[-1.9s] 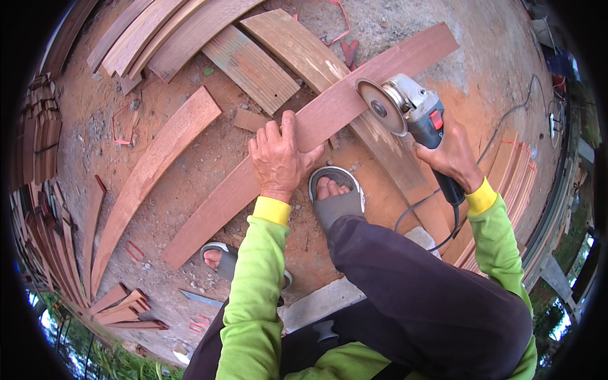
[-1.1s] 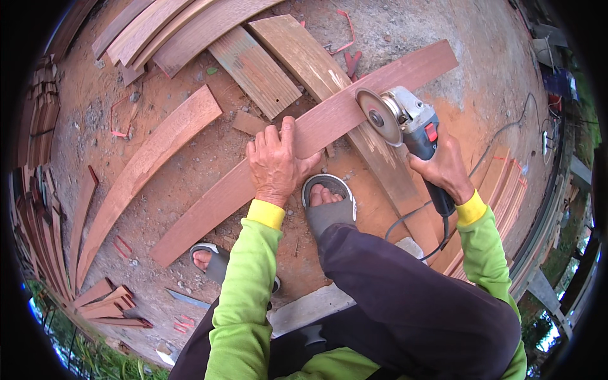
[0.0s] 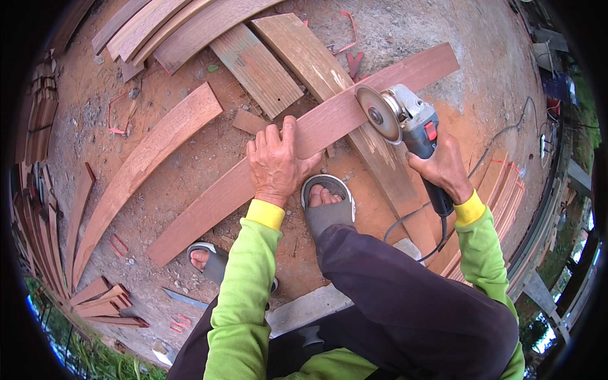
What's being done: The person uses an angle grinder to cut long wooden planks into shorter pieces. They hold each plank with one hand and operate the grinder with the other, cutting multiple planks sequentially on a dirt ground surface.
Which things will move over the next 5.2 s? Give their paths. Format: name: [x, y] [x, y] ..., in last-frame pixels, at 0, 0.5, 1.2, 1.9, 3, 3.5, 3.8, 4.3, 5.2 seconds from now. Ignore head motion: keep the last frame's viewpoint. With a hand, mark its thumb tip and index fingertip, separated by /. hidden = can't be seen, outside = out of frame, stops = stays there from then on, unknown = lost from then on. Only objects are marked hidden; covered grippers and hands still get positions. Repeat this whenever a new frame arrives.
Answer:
angle grinder: [415, 122] [415, 120] [413, 117] [412, 115] [411, 110] [409, 109] [408, 106] [407, 107] [425, 107]
reddish-brown wooden plank: [301, 137] [301, 136] [301, 136] [299, 136] [298, 138] [275, 156] [262, 168] [258, 172] [249, 144]
right hand: [410, 153]/[428, 133] [411, 151]/[427, 128] [411, 149]/[424, 125] [410, 147]/[424, 124] [410, 142]/[420, 117] [409, 140]/[423, 119] [407, 138]/[423, 117] [405, 139]/[423, 120] [420, 144]/[439, 133]

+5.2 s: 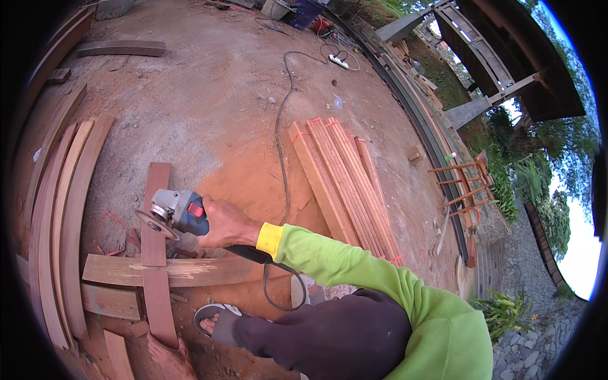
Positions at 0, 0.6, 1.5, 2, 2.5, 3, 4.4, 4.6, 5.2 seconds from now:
angle grinder: [184, 214] [213, 188] [220, 174] [226, 176] [225, 175] [227, 173] [204, 169] [206, 164] [206, 178]
reddish-brown wooden plank: [163, 328] [176, 342] [49, 266] [41, 249] stops
short reddish-brown plank offcut: [155, 204] [155, 204] [155, 204] [155, 204] [154, 214] [143, 243] outside outside hidden
left hand: [178, 337]/[147, 331] [194, 368]/[163, 359] [57, 262]/[29, 248] [110, 347]/[93, 351] [175, 248]/[139, 241] [164, 284]/[139, 277] outside outside outside
right hand: [206, 237]/[213, 210] [215, 212]/[223, 189] [223, 199]/[228, 182] [228, 199]/[234, 185] [227, 198]/[233, 181] [230, 198]/[235, 182] [205, 191]/[209, 157] [208, 188]/[212, 155] [209, 199]/[213, 164]

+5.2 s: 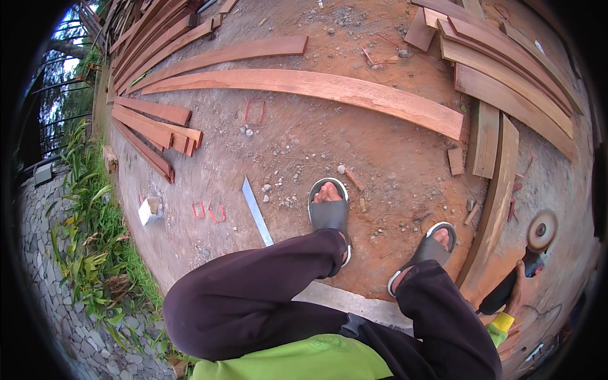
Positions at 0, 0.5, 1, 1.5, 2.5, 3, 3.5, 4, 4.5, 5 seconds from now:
angle grinder: [532, 260] [529, 262] [529, 264] [527, 278] [532, 281] [533, 282] [533, 281] [534, 282] [530, 273] [523, 269]
long light salmon wooden plank: [309, 84] [309, 84] [320, 88] [412, 135] [440, 158] [454, 166] [447, 175] [453, 175] [462, 186] [464, 189]
left hand: [248, 252]/[241, 248] [263, 121]/[262, 89] [315, 108]/[314, 74] [395, 154]/[399, 112] [389, 156]/[393, 123] [431, 175]/[444, 144] [416, 183]/[432, 150] [432, 180]/[445, 143] [442, 192]/[457, 170] [439, 192]/[454, 172]
right hand: [521, 262]/[536, 265] [518, 264]/[536, 265] [515, 269]/[524, 276] [515, 280]/[520, 287] [520, 280]/[524, 284] [521, 282]/[526, 285] [521, 281]/[526, 284] [521, 281]/[529, 285] [515, 276]/[523, 280] [509, 274]/[519, 278]

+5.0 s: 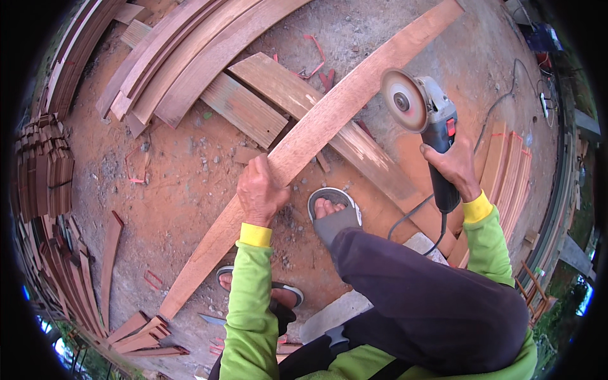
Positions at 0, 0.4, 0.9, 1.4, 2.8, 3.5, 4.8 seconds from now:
angle grinder: [433, 119] [423, 124] [414, 131] [406, 131] stops
left hand: [280, 183]/[265, 160] [283, 184]/[270, 162] [287, 183]/[269, 159] [294, 181]/[271, 159] stops
right hand: [424, 145]/[441, 129] [417, 153]/[432, 131] [412, 160]/[426, 138] [411, 162]/[420, 133] [408, 165]/[420, 138] stops

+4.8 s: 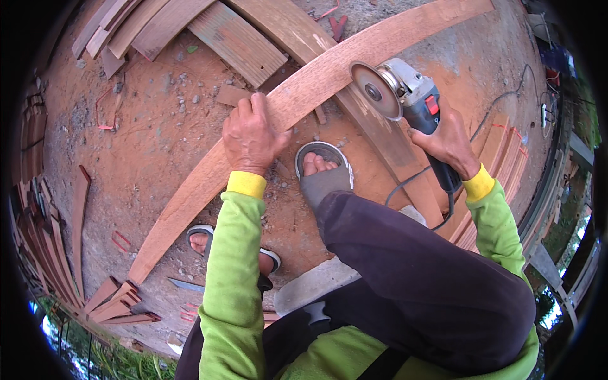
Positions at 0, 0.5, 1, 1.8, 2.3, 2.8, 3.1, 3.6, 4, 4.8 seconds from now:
right hand: [414, 129]/[429, 107] [415, 129]/[425, 99] [412, 126]/[428, 107] [411, 125]/[425, 103] [410, 126]/[427, 103] [410, 125]/[425, 102] [410, 125]/[424, 101] [409, 123]/[421, 97] stops

